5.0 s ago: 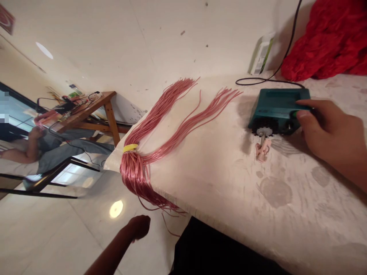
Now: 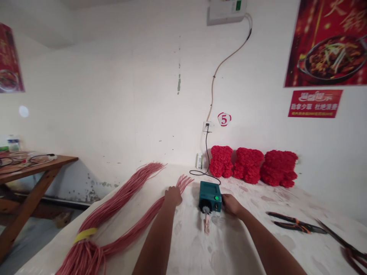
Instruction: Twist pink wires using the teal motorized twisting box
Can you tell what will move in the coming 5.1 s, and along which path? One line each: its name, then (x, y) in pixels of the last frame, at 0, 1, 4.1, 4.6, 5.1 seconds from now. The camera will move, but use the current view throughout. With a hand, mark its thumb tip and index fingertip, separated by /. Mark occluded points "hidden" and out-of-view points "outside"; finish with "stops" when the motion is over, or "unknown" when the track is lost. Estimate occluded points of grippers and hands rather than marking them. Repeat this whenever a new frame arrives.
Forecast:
single pink wire: hidden hidden (180, 184) (180, 176) (192, 172)
left hand: (182, 197)/(179, 192) (171, 210)/(168, 202) (179, 184)/(179, 184) (178, 180)/(177, 182) (189, 178)/(188, 181)
right hand: (214, 198)/(214, 194) (230, 204)/(233, 202) (225, 182)/(231, 191) unknown

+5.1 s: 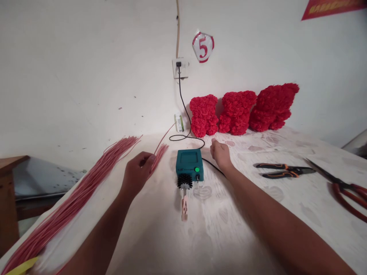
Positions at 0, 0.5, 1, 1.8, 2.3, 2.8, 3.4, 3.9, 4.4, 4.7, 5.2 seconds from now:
single pink wire: (157, 148) (164, 181) (159, 200) (136, 187) (130, 185) (130, 186) (132, 184) (132, 185) (133, 185) (135, 184) (137, 184)
left hand: (152, 158)/(153, 162) (160, 182)/(161, 189) (166, 170)/(171, 173) (169, 164)/(171, 174) (172, 173)/(175, 177) (172, 172)/(169, 181) (173, 177)/(171, 185) (174, 178)/(172, 185) (175, 179)/(174, 185) (177, 177)/(176, 184) (177, 175)/(174, 183)
right hand: (210, 137)/(215, 150) (167, 166)/(169, 179) (161, 186)/(170, 196) (198, 168)/(196, 162) stops

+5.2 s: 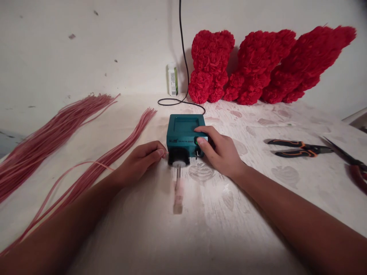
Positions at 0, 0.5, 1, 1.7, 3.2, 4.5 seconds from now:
single pink wire: (93, 162) (92, 162) (92, 163) (90, 163) (157, 173) (156, 184)
left hand: (166, 149)/(162, 160) (166, 152)/(160, 164) (167, 153)/(162, 164) (167, 152)/(163, 163) (154, 173)/(160, 192) (155, 187)/(170, 177)
right hand: (198, 140)/(195, 132) (198, 139)/(195, 133) (198, 139)/(195, 133) (198, 140)/(195, 133) (160, 178)/(155, 173) (148, 189)/(164, 195)

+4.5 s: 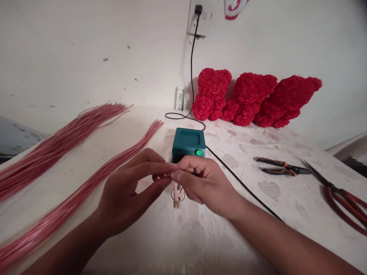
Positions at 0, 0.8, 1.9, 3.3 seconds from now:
single pink wire: (171, 174) (170, 175) (168, 186) (163, 162)
left hand: (167, 179)/(180, 170) (165, 176)/(168, 179) (170, 183)/(163, 201) (161, 166)/(158, 176)
right hand: (169, 174)/(174, 183) (166, 174)/(172, 182) (165, 189)/(174, 195) (187, 188)/(170, 186)

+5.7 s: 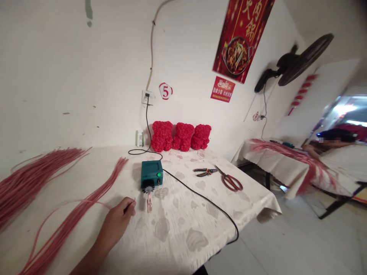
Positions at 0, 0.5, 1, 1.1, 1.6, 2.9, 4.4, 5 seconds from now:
single pink wire: (95, 202) (99, 199) (94, 197) (90, 198) (92, 196) (131, 201) (130, 203) (126, 204)
left hand: (136, 202)/(133, 211) (137, 202)/(134, 210) (135, 203)/(133, 208) (134, 203)/(133, 208) (134, 202)/(134, 204) (150, 222)/(153, 226) (152, 216)/(153, 220) (152, 216)/(152, 222)

